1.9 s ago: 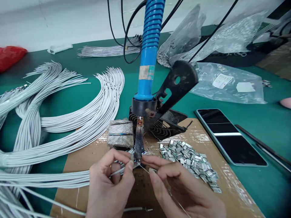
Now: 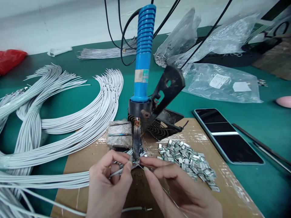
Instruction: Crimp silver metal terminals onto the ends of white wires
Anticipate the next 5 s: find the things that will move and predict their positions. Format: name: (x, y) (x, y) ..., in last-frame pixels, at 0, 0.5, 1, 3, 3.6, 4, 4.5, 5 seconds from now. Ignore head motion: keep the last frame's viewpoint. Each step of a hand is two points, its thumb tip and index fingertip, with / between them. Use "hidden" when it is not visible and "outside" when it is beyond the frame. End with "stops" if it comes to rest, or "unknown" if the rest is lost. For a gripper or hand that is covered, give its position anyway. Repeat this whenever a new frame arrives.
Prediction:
thin solder wire: hidden hidden hidden hidden (210, 217) outside outside outside
white cable: (116, 173) (116, 173) (115, 173) hidden (120, 209) hidden hidden hidden
white cable: hidden hidden hidden hidden (67, 197) (88, 199) (121, 203) (122, 204)
silver metal connector: (135, 164) (136, 164) (135, 164) hidden (147, 208) hidden hidden hidden

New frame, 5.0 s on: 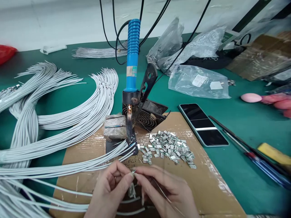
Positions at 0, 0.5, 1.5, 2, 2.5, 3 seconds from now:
thin solder wire: (165, 194) (187, 190) (163, 193) (160, 192) (157, 192) (174, 189)
white cable: (118, 180) (120, 187) (119, 188) (121, 193) (117, 192) (116, 190)
left hand: (137, 170)/(129, 181) (139, 175)/(130, 188) (135, 177)/(128, 189) (136, 180)/(126, 194) (133, 179)/(126, 193) (130, 175)/(124, 189)
right hand: (136, 174)/(133, 175) (148, 166)/(144, 172) (139, 178)/(130, 175) (161, 177)/(151, 177) (138, 182)/(128, 180) (148, 174)/(142, 172)

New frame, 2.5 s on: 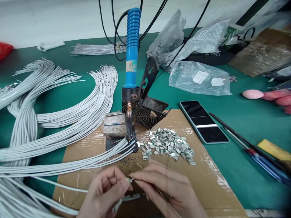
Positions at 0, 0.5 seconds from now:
thin solder wire: (157, 189) (174, 186)
right hand: (138, 180)/(128, 178) (148, 171)/(142, 169)

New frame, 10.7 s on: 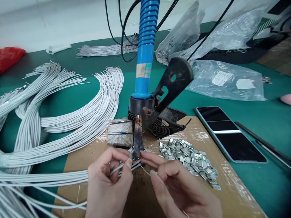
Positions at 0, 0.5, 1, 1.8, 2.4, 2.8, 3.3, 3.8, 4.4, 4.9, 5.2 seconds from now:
thin solder wire: hidden hidden hidden (146, 172) (176, 205) stops
left hand: (132, 160)/(130, 168) (131, 160)/(130, 168) (131, 161)/(129, 167) (132, 161)/(129, 167) (131, 161)/(129, 167) (126, 160)/(129, 166) (133, 162)/(132, 168) stops

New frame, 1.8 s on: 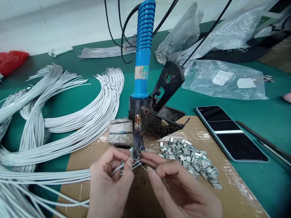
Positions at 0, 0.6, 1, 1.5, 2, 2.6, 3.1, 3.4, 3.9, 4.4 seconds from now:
thin solder wire: (146, 170) (175, 202) (176, 201) (177, 203) (176, 203) (177, 203) (176, 202) (175, 203) (176, 207) hidden
white cable: (117, 169) (117, 169) (117, 169) (118, 170) (118, 169) (119, 170) (119, 170) (118, 170) (118, 174) (122, 206)
silver metal connector: (137, 159) (137, 158) (137, 159) (138, 159) (137, 159) (138, 160) (138, 160) (138, 161) (137, 163) (147, 193)
left hand: (132, 160)/(130, 165) (132, 160)/(130, 165) (127, 159)/(129, 165) (134, 161)/(133, 166) (133, 161)/(131, 166) (134, 162)/(133, 168) (134, 163)/(133, 168) (133, 163)/(132, 168) (132, 165)/(131, 171) (137, 190)/(135, 199)
right hand: (150, 168)/(152, 183) (150, 167)/(153, 181) (148, 167)/(152, 180) (148, 166)/(150, 179) (147, 166)/(150, 181) (147, 167)/(149, 180) (146, 167)/(148, 179) (146, 168)/(148, 180) (148, 170)/(149, 183) (224, 185)/(184, 176)

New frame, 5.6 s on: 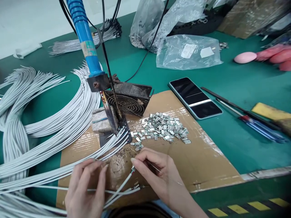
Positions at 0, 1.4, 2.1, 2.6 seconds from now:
thin solder wire: (175, 180) (166, 178) (153, 181) (150, 176)
white cable: (121, 188) (130, 208) (130, 208) hidden
white cable: (93, 190) (110, 181) (108, 178) (107, 176)
silver metal connector: (134, 167) (149, 195) hidden hidden
left hand: (103, 167)/(105, 165) (126, 167)/(126, 176) (124, 164)/(120, 176) (123, 167)/(119, 177)
right hand: (132, 157)/(136, 173) (133, 163)/(136, 169) (125, 167)/(121, 170) (122, 168)/(120, 170)

